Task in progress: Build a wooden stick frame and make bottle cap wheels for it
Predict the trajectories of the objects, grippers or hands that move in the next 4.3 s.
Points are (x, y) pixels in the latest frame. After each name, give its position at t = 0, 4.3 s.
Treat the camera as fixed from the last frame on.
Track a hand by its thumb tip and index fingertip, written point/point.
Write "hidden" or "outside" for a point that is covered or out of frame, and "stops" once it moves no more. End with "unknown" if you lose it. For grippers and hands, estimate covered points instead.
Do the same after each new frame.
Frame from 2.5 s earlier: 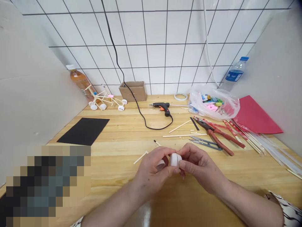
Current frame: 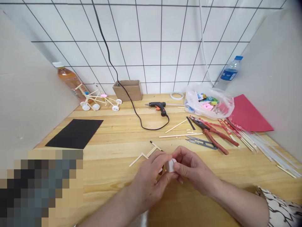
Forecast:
white bottle cap: (168, 166) (163, 157)
translucent white bottle cap: (173, 165) (169, 157)
left hand: (173, 172)/(175, 162) (172, 159)/(169, 155)
right hand: (175, 164)/(174, 163) (204, 96)/(202, 98)

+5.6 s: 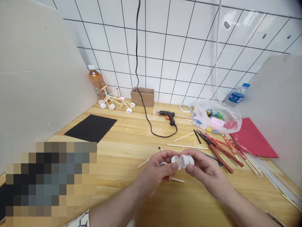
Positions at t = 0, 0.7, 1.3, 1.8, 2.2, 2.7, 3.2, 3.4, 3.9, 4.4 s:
white bottle cap: (163, 165) (166, 172) (185, 153) hidden hidden hidden hidden hidden hidden hidden
white bottle cap: (175, 162) (172, 160) (189, 150) hidden hidden hidden hidden hidden hidden hidden
translucent white bottle cap: (184, 161) (184, 152) (219, 143) (237, 138) (224, 136) (187, 158) (173, 162) (173, 163) (174, 166) (176, 166)
white bottle cap with center hole: (190, 161) (187, 157) (223, 148) (239, 144) (226, 141) (190, 166) (183, 162) (180, 164) stops
left hand: (181, 163)/(181, 159) (177, 159)/(178, 159) (185, 138)/(195, 146) unknown
right hand: (187, 165)/(181, 157) (187, 151)/(185, 153) (225, 142)/(220, 142) (242, 139)/(235, 136) (228, 136)/(224, 135) (193, 160)/(189, 161) (183, 167)/(182, 155) (178, 171)/(178, 159) (175, 174)/(177, 165) (179, 171)/(179, 163)

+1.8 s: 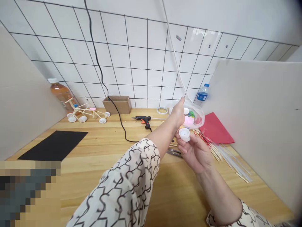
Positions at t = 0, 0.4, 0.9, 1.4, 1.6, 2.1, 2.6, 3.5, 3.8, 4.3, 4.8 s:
translucent white bottle cap: (184, 132) (180, 132) (142, 159) (135, 164) (137, 165) (138, 169) (137, 168) (137, 169) (137, 167) (132, 167) (133, 180)
white bottle cap with center hole: (186, 137) (182, 136) (144, 165) (142, 162) (141, 165) (140, 168) (141, 167) (141, 167) (141, 167) (140, 167) (136, 183)
right hand: (188, 132)/(183, 131) (183, 132)/(180, 131) (146, 159)/(144, 161) (141, 168)/(142, 156) (139, 172)/(140, 161) (137, 176)/(138, 167) (140, 172)/(141, 164) (139, 172)/(144, 164) (139, 169)/(143, 165) (140, 170)/(142, 160) (137, 186)/(131, 175)

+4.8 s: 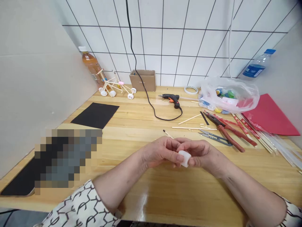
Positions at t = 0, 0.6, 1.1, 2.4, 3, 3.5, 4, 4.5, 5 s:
translucent white bottle cap: (182, 157) (185, 146) (184, 149) (181, 147) (182, 147) (185, 149) (191, 151) stops
white bottle cap with center hole: (187, 160) (191, 149) (188, 149) (186, 148) (187, 148) (190, 149) (200, 145) (196, 152) (184, 141)
left hand: (188, 161)/(186, 159) (189, 154)/(188, 136) (194, 160)/(193, 144) (189, 155)/(193, 143) (191, 155)/(196, 149) (190, 155)/(194, 151) (192, 154)/(196, 153) (198, 146)/(203, 147) (183, 131)/(191, 139)
right hand: (190, 164)/(180, 152) (197, 150)/(185, 140) (193, 150)/(182, 143) (191, 143)/(185, 149) (189, 144)/(183, 147) (189, 153)/(191, 151) (203, 148)/(203, 147) (196, 154)/(193, 150) (213, 140)/(213, 138)

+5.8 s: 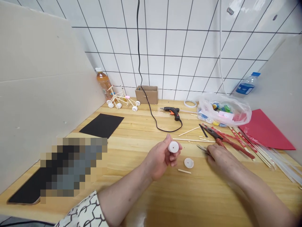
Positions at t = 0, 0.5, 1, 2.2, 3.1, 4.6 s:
white bottle cap with center hole: (173, 147) (173, 147) (177, 152) stops
gray-blue thread snips: (206, 151) (193, 157) (188, 161) (186, 162) stops
left hand: (170, 132)/(179, 149) (172, 133)/(179, 149) (177, 137)/(182, 154) (177, 141)/(180, 156) (179, 142)/(181, 157) (176, 144)/(179, 158)
right hand: (210, 155)/(209, 158) (196, 158)/(189, 166) (189, 160)/(185, 173) (186, 162)/(184, 176) (186, 164)/(186, 177) (186, 166)/(187, 179)

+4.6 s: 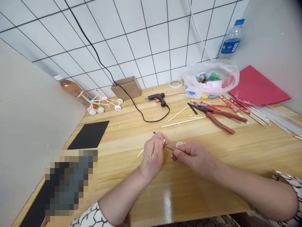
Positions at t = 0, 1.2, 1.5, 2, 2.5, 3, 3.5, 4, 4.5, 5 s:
white bottle cap with center hole: (163, 143) hidden hidden (165, 145) (161, 141) (158, 138) (160, 140) (164, 140) hidden hidden
left hand: (159, 133)/(166, 146) (156, 138)/(164, 148) (156, 138)/(165, 148) (160, 140)/(167, 149) (166, 137)/(168, 144) (156, 123)/(166, 140) (153, 126)/(168, 141) (162, 130)/(168, 141) (167, 134)/(168, 144) (168, 135)/(167, 145)
right hand: (173, 152)/(177, 164) (171, 153)/(177, 167) (170, 152)/(175, 167) (169, 152)/(176, 169) (172, 149)/(177, 163) (176, 146)/(178, 158) (171, 147)/(175, 161) (170, 147)/(174, 161) (172, 150)/(176, 163) (171, 151)/(176, 163)

